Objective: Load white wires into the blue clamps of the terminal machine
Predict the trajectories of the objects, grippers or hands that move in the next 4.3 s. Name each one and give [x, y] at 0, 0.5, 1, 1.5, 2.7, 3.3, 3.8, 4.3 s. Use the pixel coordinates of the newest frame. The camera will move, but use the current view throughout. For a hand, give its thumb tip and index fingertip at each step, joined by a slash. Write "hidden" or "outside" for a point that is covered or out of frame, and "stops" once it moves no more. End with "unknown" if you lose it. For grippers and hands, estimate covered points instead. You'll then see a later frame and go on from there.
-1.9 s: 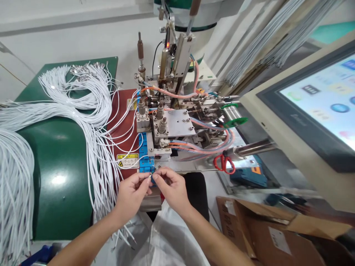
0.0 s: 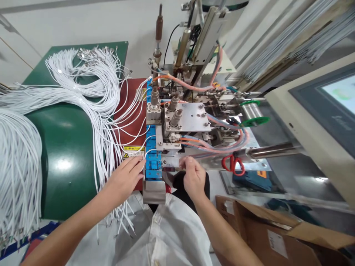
white wire: hidden hidden [158, 183] [163, 175] [160, 170] [157, 167] [155, 176] [157, 169]
left hand: [141, 174]/[147, 164] [128, 196]/[128, 201] [152, 186]/[157, 184] [161, 177]/[165, 175] [157, 173]/[160, 173] [157, 170]/[158, 170] [153, 176]/[157, 180] [154, 172]/[155, 173]
right hand: [190, 157]/[181, 169] [186, 162]/[180, 173] [184, 187]/[171, 181] [171, 174]/[168, 173] [165, 170]/[161, 173] [162, 167]/[159, 170] [161, 173]/[159, 178] [164, 170]/[161, 170]

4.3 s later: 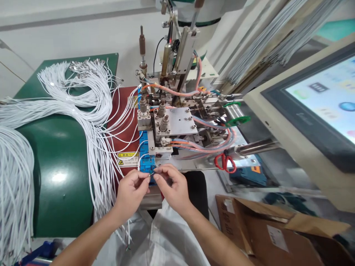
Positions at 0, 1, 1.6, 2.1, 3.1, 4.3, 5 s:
white wire: [150, 174] [149, 170] [149, 169] [148, 169] [143, 156] stops
left hand: [148, 177]/[150, 178] [142, 173]/[148, 173] [142, 172]/[147, 172] [143, 172]/[148, 172] [135, 176]/[144, 169] [157, 181]/[162, 174] [156, 178]/[158, 179]
right hand: [157, 174]/[154, 175] [161, 170]/[159, 174] [161, 168]/[159, 171] [160, 167]/[160, 170] [174, 158]/[168, 166] [170, 175]/[164, 174] [162, 176]/[159, 177]

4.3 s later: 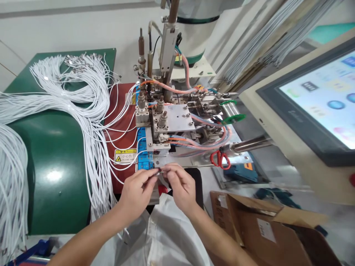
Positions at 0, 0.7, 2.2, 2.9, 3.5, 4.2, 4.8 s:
white wire: [158, 172] [155, 171] [149, 170] [145, 167] [146, 166] [141, 152] [141, 152]
left hand: [154, 177]/[160, 170] [154, 174]/[156, 175] [140, 175]/[144, 173] [134, 168]/[142, 168] [135, 172]/[141, 169] [117, 201]/[123, 201] [143, 189]/[147, 186]
right hand: [168, 170]/[161, 170] [160, 172]/[157, 173] [160, 167]/[159, 172] [156, 162]/[156, 168] [157, 162]/[157, 172] [172, 158]/[168, 168] [174, 176]/[161, 179]

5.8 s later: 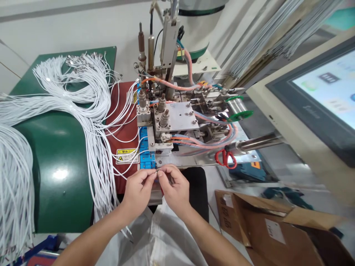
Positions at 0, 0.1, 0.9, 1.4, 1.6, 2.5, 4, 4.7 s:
white wire: [156, 171] [156, 171] [154, 173] [152, 178] [153, 174] [153, 171] [149, 166] [142, 153]
left hand: [154, 174]/[159, 173] [153, 173]/[159, 172] [152, 177]/[156, 175] [150, 180]/[155, 186] [150, 177]/[156, 176] [148, 176]/[151, 163] [140, 169]/[146, 168] [120, 200]/[117, 207]
right hand: [160, 172]/[158, 174] [160, 171]/[158, 174] [160, 174]/[158, 178] [158, 177]/[155, 180] [159, 173]/[156, 178] [162, 168]/[160, 173] [159, 161]/[162, 171] [173, 160]/[170, 171]

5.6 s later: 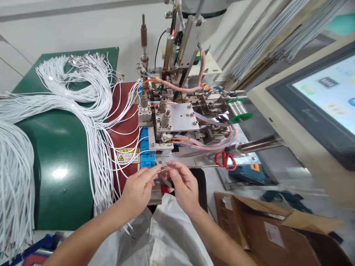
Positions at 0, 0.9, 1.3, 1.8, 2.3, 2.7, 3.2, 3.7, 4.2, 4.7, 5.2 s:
white wire: [161, 170] [157, 172] [155, 169] [152, 169] [150, 176] [153, 179] [151, 172] [152, 171] [148, 165] stops
left hand: [152, 177]/[162, 165] [155, 175]/[159, 177] [153, 173]/[156, 175] [152, 172]/[155, 174] [150, 176]/[152, 180] [151, 178]/[152, 182] [151, 172]/[151, 175] [150, 173]/[153, 170] [141, 167]/[146, 167] [140, 167]/[147, 168] [139, 169]/[147, 168]
right hand: [169, 170]/[164, 166] [161, 172]/[158, 176] [157, 170]/[157, 175] [157, 171]/[155, 174] [155, 172]/[153, 179] [153, 171]/[155, 179] [156, 169]/[155, 173] [159, 167]/[158, 173] [160, 165]/[159, 169] [160, 163]/[158, 166] [159, 160]/[161, 170]

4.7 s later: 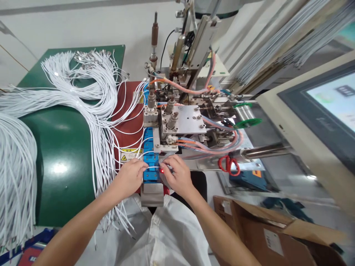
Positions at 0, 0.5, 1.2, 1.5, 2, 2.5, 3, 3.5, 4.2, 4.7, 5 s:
white wire: [153, 167] [153, 167] [153, 169] [154, 169] [148, 152] stops
left hand: [143, 167]/[150, 169] [142, 169]/[150, 168] [140, 173]/[157, 167] [141, 172]/[156, 167] [127, 179]/[142, 177] [127, 198]/[124, 202] [158, 180]/[163, 170] [157, 175]/[161, 174] [154, 180]/[158, 186] [154, 174]/[156, 174] [154, 175]/[157, 178]
right hand: [163, 164]/[162, 167] [163, 161]/[164, 172] [164, 160]/[165, 171] [162, 161]/[164, 172] [176, 157]/[172, 165] [180, 163]/[175, 172] [169, 175]/[163, 175] [167, 174]/[163, 174] [162, 178]/[157, 182] [162, 174]/[158, 180] [162, 170]/[160, 173]

